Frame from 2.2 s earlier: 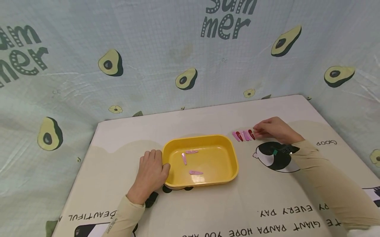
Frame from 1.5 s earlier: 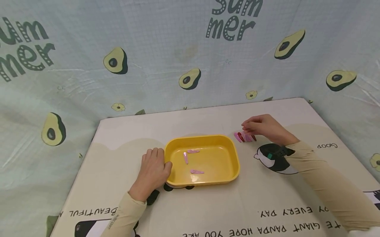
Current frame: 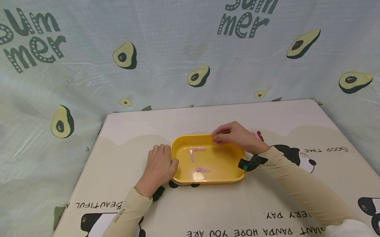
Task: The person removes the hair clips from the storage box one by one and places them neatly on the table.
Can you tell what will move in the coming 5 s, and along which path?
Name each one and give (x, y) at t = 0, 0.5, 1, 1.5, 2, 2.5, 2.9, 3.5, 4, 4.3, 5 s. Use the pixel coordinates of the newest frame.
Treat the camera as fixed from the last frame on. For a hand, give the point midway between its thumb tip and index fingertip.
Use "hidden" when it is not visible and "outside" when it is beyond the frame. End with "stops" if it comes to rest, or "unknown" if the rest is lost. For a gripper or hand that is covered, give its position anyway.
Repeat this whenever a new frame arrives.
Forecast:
right hand: (210, 138) (201, 142) (196, 148) (195, 154) (196, 161) (197, 168) (198, 170) stops

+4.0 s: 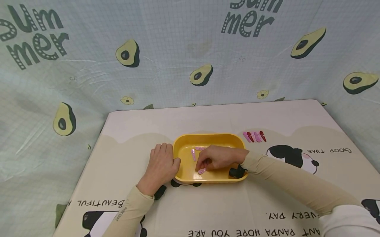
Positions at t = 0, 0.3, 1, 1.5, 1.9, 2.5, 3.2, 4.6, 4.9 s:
pink hair clip: (202, 171) (203, 172) (204, 173) (203, 172) (202, 167) (204, 159) (209, 151) (231, 135) (239, 133)
right hand: (198, 171) (199, 171) (201, 171) (200, 171) (199, 167) (202, 157) (206, 151) (228, 133) (236, 130)

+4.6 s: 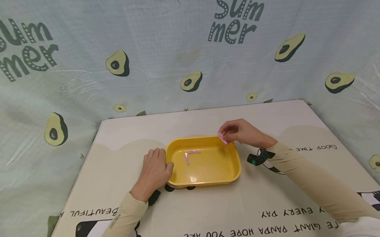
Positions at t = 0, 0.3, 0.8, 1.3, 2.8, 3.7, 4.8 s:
pink hair clip: (223, 138) (230, 136) (242, 133) (253, 132) (260, 135) stops
right hand: (220, 136) (227, 133) (239, 131) (250, 130) (257, 131) stops

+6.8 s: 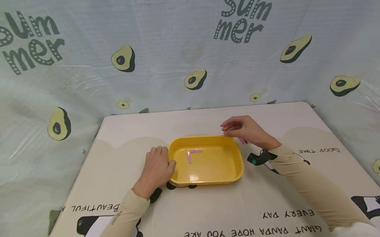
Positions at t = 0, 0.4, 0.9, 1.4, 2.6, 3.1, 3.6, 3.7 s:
right hand: (221, 131) (211, 136) (201, 143) (195, 149) (194, 154) (195, 156) stops

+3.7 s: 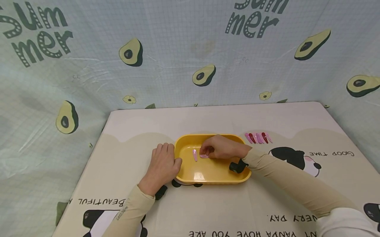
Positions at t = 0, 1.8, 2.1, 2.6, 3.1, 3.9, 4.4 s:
pink hair clip: (204, 156) (205, 157) (204, 156) (206, 152) (211, 150) (219, 145) (227, 142)
right hand: (202, 156) (200, 158) (201, 156) (203, 152) (207, 148) (216, 143) (223, 139)

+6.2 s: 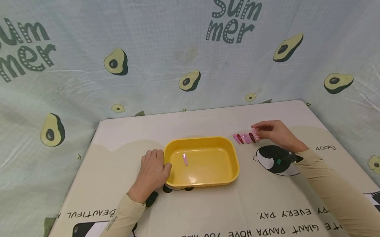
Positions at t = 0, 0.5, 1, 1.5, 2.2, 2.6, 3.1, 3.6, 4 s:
right hand: (252, 130) (256, 131) (257, 132) (257, 132) (256, 132) (258, 130) (256, 127) (241, 124) (224, 125)

